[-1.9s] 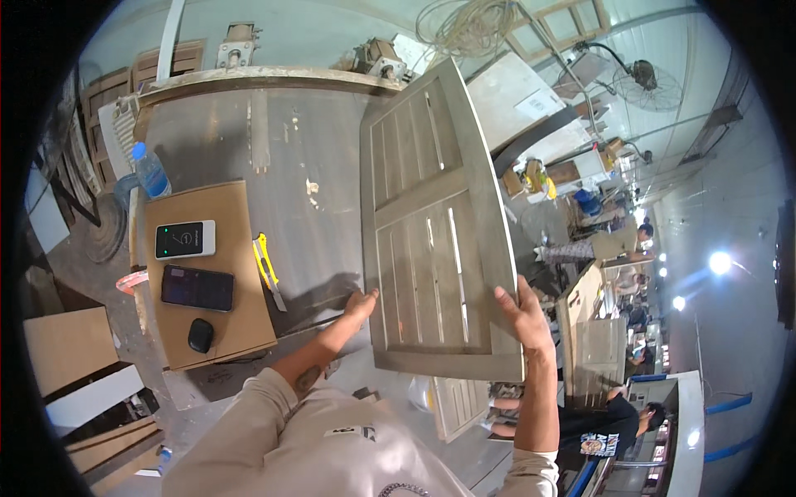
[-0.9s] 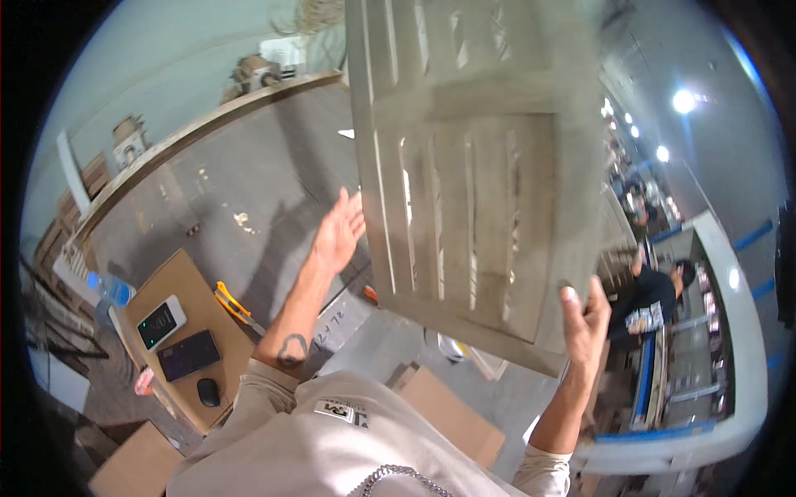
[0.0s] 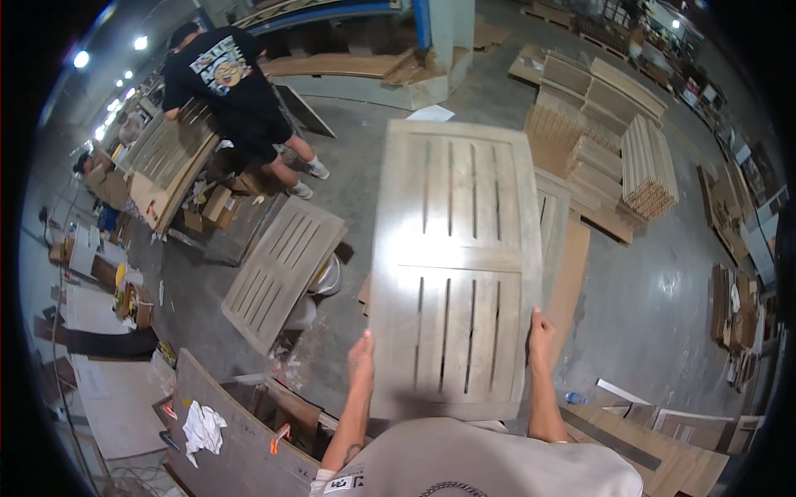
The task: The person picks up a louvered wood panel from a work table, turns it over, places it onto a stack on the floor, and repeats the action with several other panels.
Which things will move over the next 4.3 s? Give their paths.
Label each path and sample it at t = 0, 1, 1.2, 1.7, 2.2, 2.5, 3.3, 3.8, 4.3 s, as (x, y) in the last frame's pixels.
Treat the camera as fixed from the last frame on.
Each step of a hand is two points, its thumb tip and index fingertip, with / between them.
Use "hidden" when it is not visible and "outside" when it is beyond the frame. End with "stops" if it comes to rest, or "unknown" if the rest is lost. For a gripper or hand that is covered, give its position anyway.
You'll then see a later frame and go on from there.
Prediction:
louvered wood panel: (458, 255) (512, 256) (509, 262) (492, 264) stops
left hand: (367, 332)/(373, 337) (439, 284)/(428, 290) (444, 295)/(434, 305) (367, 268)/(406, 249) (205, 433)/(209, 373) (176, 473)/(167, 410) (195, 471)/(176, 387) (383, 364)/(335, 326) (399, 422)/(333, 373)
right hand: (536, 311)/(531, 328) (552, 314)/(550, 321) (539, 325)/(540, 332) (419, 284)/(409, 263) (317, 269)/(293, 281) (317, 306)/(305, 321) (318, 288)/(308, 298) (237, 220)/(236, 231) (219, 216)/(214, 228)

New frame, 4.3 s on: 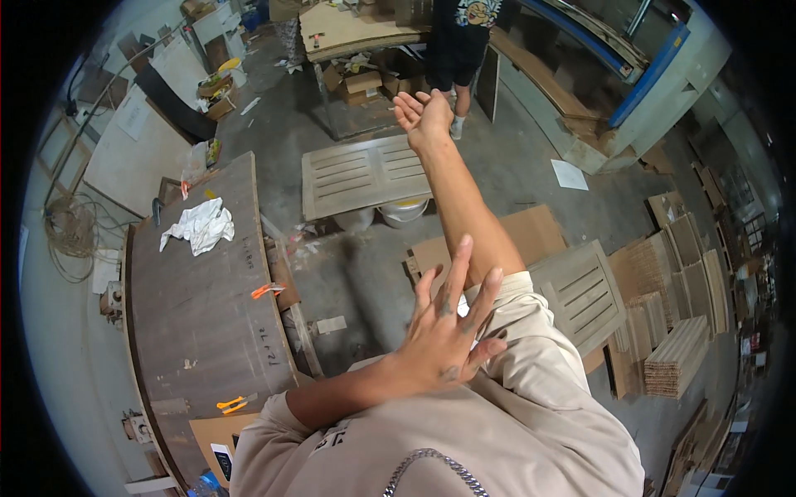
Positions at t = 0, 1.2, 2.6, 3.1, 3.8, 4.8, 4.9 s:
left hand: (503, 346)/(494, 269) (530, 317)/(529, 250) (185, 233)/(344, 124) (377, 328)/(370, 283) (410, 396)/(422, 348) (323, 196)/(565, 227) (153, 307)/(573, 284)
right hand: (435, 90)/(416, 93) (459, 86)/(440, 82) (462, 140)/(445, 135) (506, 115)/(488, 104) (514, 203)/(497, 197) (506, 225)/(492, 219) (502, 230)/(486, 224)

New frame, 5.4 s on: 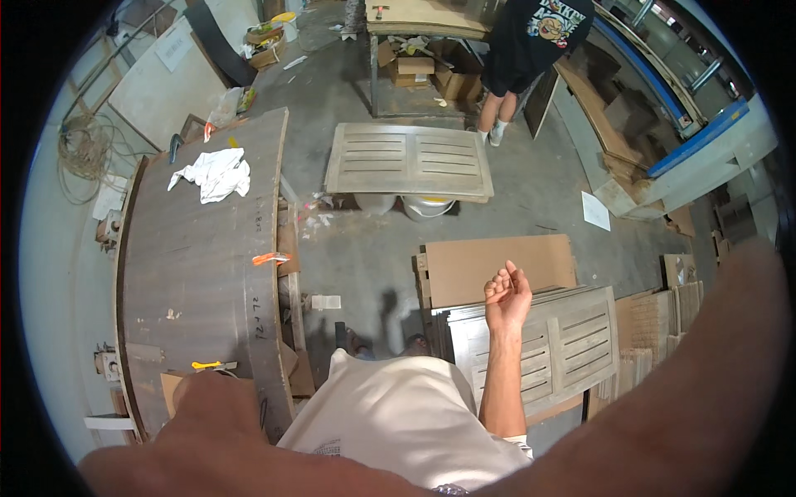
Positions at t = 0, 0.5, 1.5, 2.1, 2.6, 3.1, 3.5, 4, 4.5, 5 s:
louvered wood panel: hidden hidden hidden (426, 150) (418, 164) (422, 159) (406, 144) (311, 218) (294, 233) (228, 249)
right hand: (521, 270)/(509, 263) (514, 275)/(503, 267) (432, 241)/(421, 241) (440, 223)/(438, 230) (513, 210)/(517, 214) (510, 186)/(515, 198) (506, 167)/(502, 178) (452, 169)/(463, 190) (417, 169)/(421, 176) (356, 222)/(357, 222)

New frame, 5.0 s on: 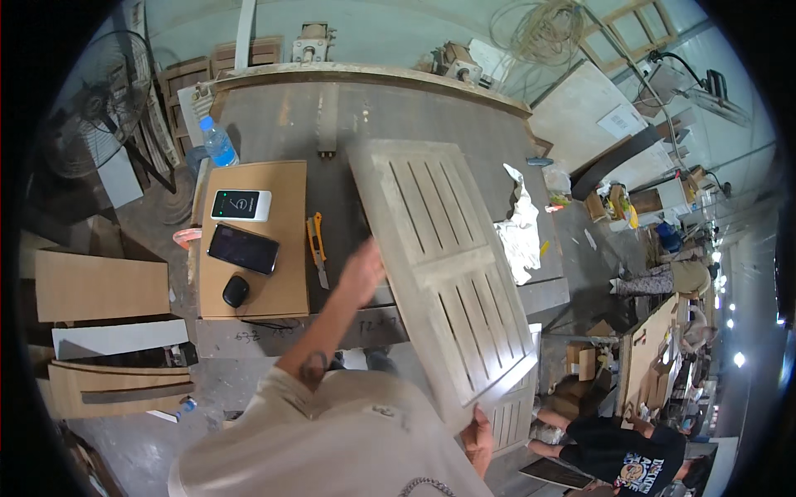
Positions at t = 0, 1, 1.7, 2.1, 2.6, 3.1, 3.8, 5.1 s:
louvered wood panel: (454, 267) (416, 167) (402, 171) (404, 170) (407, 176) stops
left hand: (371, 243)/(387, 241) (370, 250)/(349, 229) (364, 263)/(347, 246) (368, 264)/(352, 244) (362, 168)/(338, 149) (357, 148)/(328, 136) stops
right hand: (477, 410)/(472, 401) (481, 264)/(486, 259) (465, 271)/(477, 247) (460, 265)/(479, 246) (454, 211)/(471, 198) (445, 150)/(458, 142) stops

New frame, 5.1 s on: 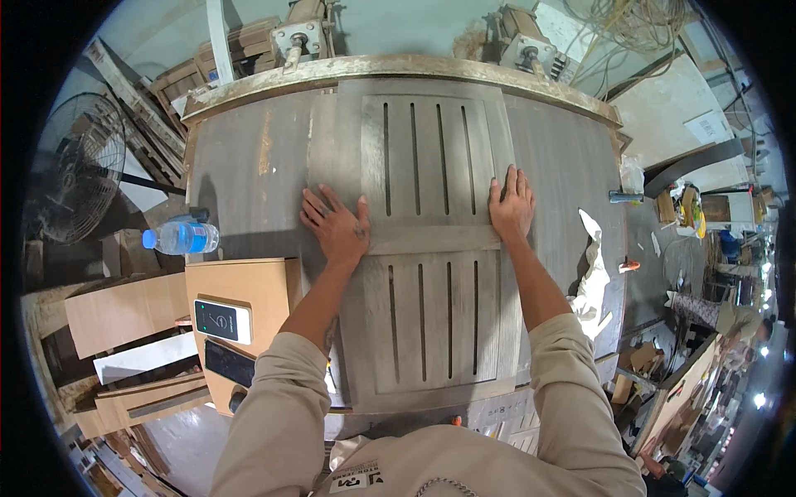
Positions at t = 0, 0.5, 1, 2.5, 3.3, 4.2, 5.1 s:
louvered wood panel: (433, 237) (431, 238) (438, 227) (480, 445) (534, 348) (528, 335) (502, 422)
left hand: (360, 201)/(319, 188) (357, 194)/(321, 181) (369, 355)/(353, 335) outside (394, 408)/(389, 410) (449, 373)/(444, 371) (462, 366)/(473, 368)
right hand: (497, 183)/(516, 168) (517, 233)/(521, 215) (518, 368)/(526, 349) (454, 481)/(457, 455) outside outside outside

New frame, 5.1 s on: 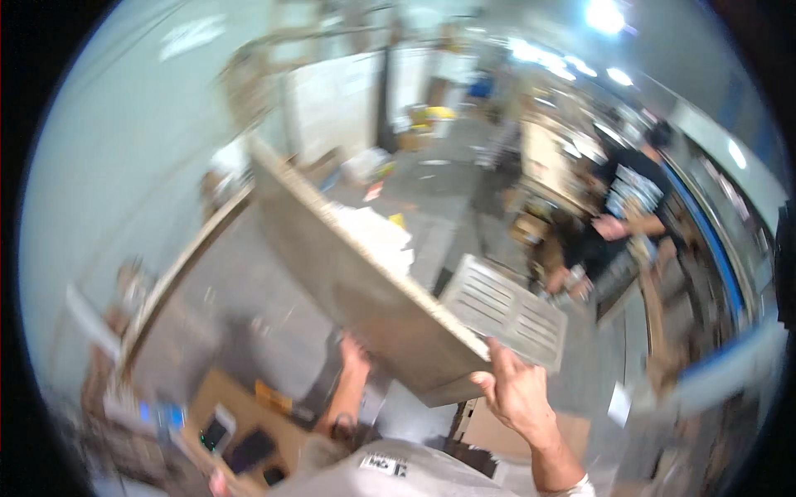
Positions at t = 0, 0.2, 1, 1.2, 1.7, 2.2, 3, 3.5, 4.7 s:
louvered wood panel: (367, 304) (391, 290) (608, 434) (575, 482) outside outside (550, 496) outside hidden
left hand: (343, 329)/(359, 327) (352, 313)/(361, 308) (569, 389)/(566, 391) (573, 428)/(556, 435) (566, 456)/(547, 451) (504, 461)/(494, 445) (505, 470)/(496, 453) (477, 437)/(464, 440) (446, 291)/(430, 297)
right hand: (472, 377)/(493, 341) (552, 395)/(560, 362) outside outside outside outside outside outside (567, 374)/(570, 370)

